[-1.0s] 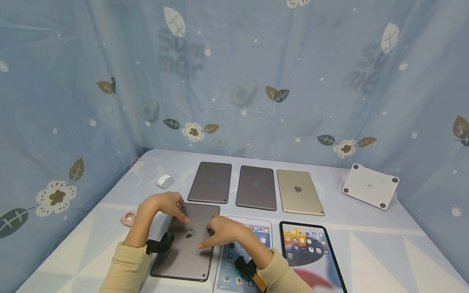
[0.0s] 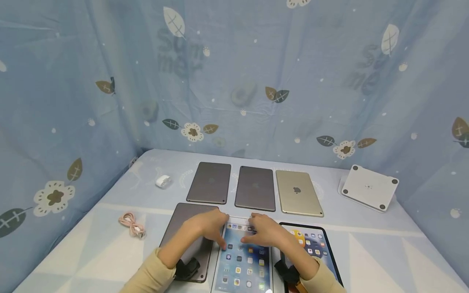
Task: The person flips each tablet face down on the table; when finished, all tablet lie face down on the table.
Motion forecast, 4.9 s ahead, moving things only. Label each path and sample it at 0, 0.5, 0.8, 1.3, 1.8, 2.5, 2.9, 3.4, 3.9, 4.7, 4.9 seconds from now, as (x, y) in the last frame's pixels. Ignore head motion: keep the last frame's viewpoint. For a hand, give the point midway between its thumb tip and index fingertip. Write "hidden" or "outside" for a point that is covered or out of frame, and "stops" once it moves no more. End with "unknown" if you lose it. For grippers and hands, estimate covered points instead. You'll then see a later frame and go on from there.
gold tablet with white front: (243, 257) (243, 257) (243, 257) (243, 257) (243, 253) (253, 250) (258, 248) stops
left hand: (223, 240) (222, 249) (222, 250) (222, 249) (222, 249) (237, 237) (247, 237) (253, 237) (257, 236) (260, 236) (260, 233)
right hand: (243, 235) (259, 241) (259, 241) (262, 237) (263, 222) (264, 211) (265, 207) (266, 206) (266, 206) (264, 206) (261, 206)

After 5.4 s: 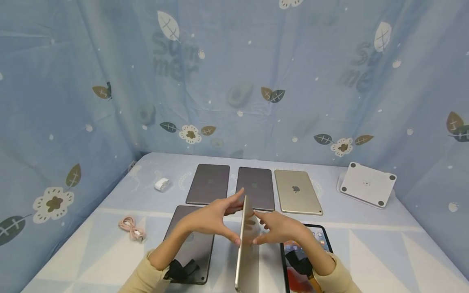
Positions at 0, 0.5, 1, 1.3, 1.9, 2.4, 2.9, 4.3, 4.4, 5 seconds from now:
gold tablet with white front: (247, 249) (242, 252) (250, 257) (250, 258) (250, 258) (250, 258) (248, 255) stops
left hand: (242, 216) (230, 228) (231, 238) (234, 245) (240, 248) (239, 249) (236, 249) (287, 253) (287, 253) (291, 255)
right hand: (250, 226) (249, 233) (254, 240) (255, 249) (254, 248) (254, 247) (252, 244) (319, 237) (318, 238) (323, 229)

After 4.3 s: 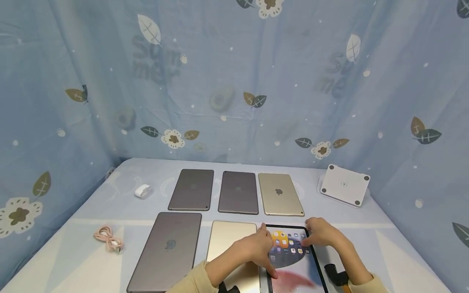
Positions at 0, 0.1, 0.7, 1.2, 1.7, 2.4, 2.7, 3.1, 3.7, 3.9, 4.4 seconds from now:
gray tablet with black bezel: (292, 264) (292, 263) (294, 261) (301, 256) (316, 256) (320, 254) (310, 251) (298, 252) (296, 257) (298, 258) hidden
left hand: (271, 255) (271, 255) (275, 257) (281, 257) (297, 257) (311, 256) (310, 240) (297, 232) (279, 244) (279, 247) unknown
right hand: (301, 238) (300, 239) (305, 229) (306, 218) (317, 212) (318, 211) (306, 216) (293, 223) (292, 241) (296, 245) unknown

